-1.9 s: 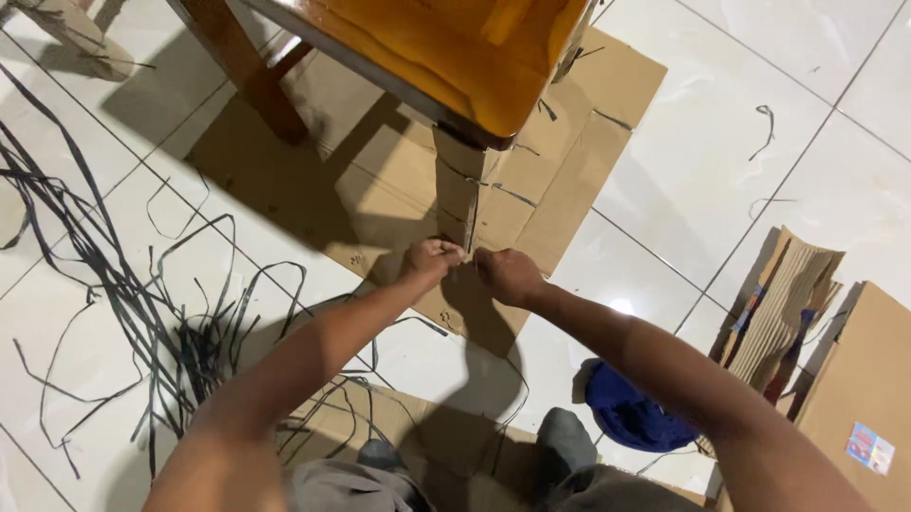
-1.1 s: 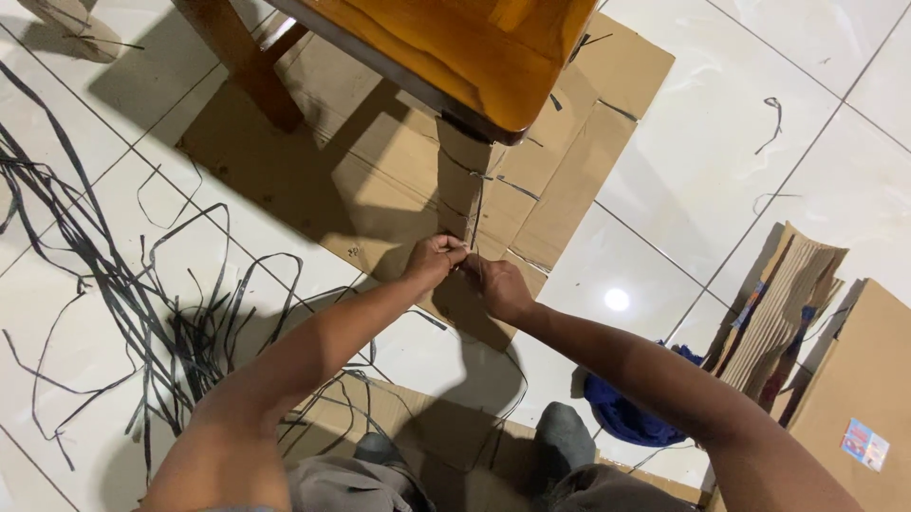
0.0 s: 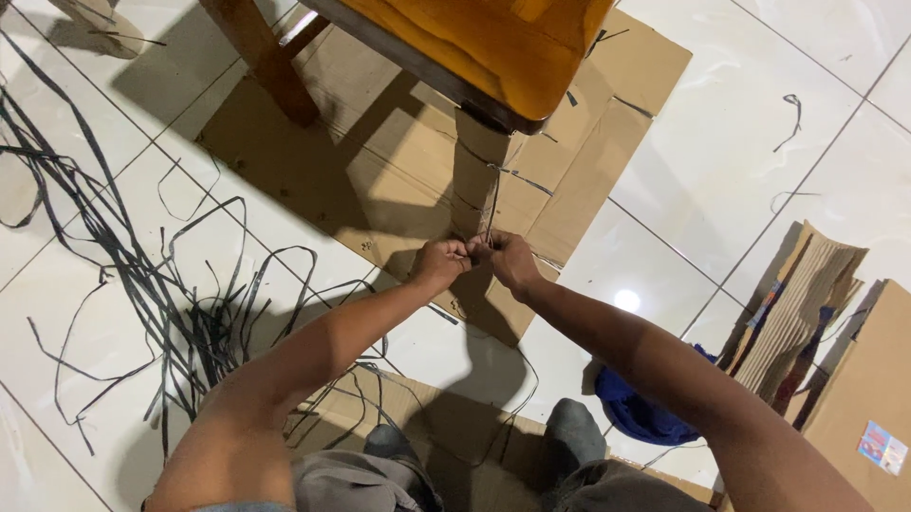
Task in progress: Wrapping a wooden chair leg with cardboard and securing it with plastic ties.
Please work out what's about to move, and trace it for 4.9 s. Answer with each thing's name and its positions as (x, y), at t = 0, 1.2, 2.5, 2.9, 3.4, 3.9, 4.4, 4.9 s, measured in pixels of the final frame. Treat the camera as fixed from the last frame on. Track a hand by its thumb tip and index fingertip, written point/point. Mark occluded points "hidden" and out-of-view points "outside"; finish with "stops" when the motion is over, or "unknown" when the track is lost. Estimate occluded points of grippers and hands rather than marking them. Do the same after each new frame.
left hand: (473, 266)/(469, 259) (469, 264)/(466, 257) (465, 264)/(466, 262) (465, 256)/(467, 255) (469, 247)/(469, 246) (470, 245)/(472, 242) (470, 251)/(475, 242) (464, 259)/(463, 245)
right hand: (471, 245)/(469, 251) (478, 254)/(485, 255) (492, 267)/(491, 267) (495, 272)/(490, 268) (484, 262)/(494, 263) (479, 246)/(485, 248) (480, 246)/(485, 244) (486, 258)/(482, 254)

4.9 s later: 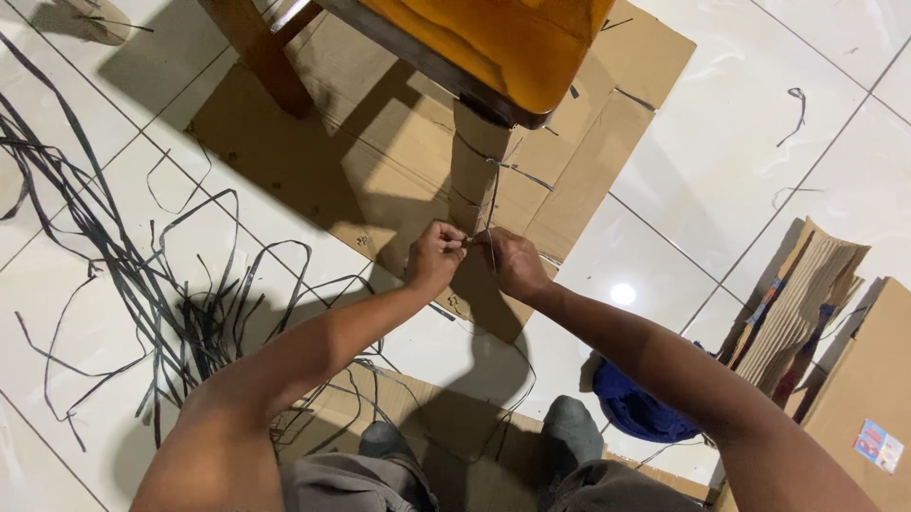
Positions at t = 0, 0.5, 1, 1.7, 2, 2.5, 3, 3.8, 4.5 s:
left hand: (463, 252)/(462, 238) (465, 251)/(466, 249) (453, 243)/(457, 242) (459, 243)/(474, 246) (457, 243)/(473, 248) (455, 245)/(469, 252) (452, 241)/(468, 246) (476, 252)/(478, 244) (474, 261)/(476, 256)
right hand: (485, 251)/(481, 248) (487, 255)/(486, 252) (503, 231)/(507, 232) (500, 227)/(505, 223) (499, 222)/(503, 220) (497, 217)/(504, 221) (502, 241)/(507, 244) (484, 274)/(484, 276) (482, 244)/(484, 249)

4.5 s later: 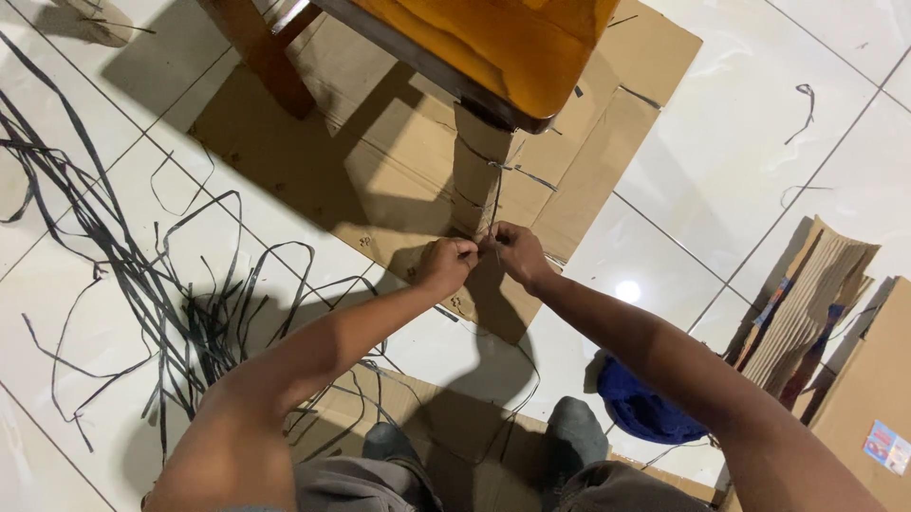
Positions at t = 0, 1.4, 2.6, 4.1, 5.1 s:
left hand: (475, 258)/(478, 253) (467, 247)/(470, 243) (475, 234)/(468, 238) (470, 240)/(473, 236) (463, 231)/(459, 241)

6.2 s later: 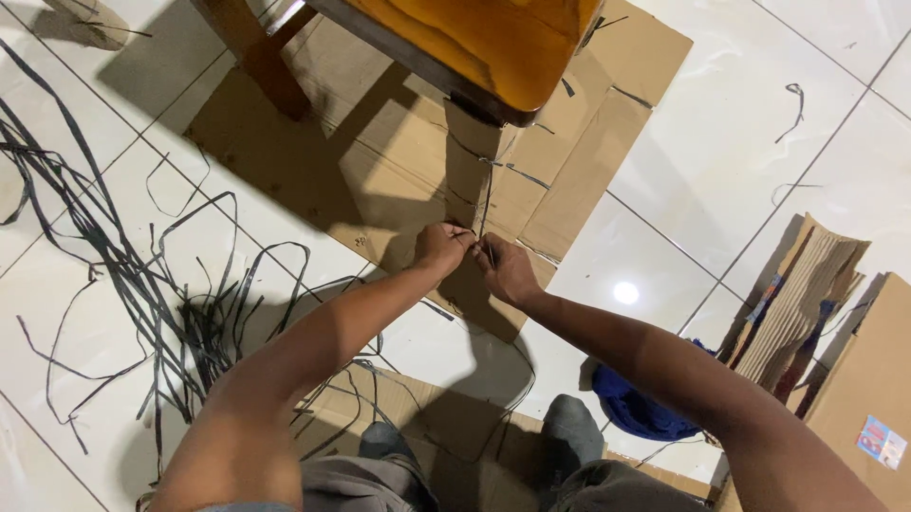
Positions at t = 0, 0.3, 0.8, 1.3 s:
left hand: (472, 239)/(466, 236) (473, 235)/(465, 235) (445, 217)/(441, 228) (390, 190)/(387, 178)
right hand: (475, 257)/(478, 256) (475, 256)/(478, 256) (491, 249)/(490, 246) (520, 160)/(525, 131)

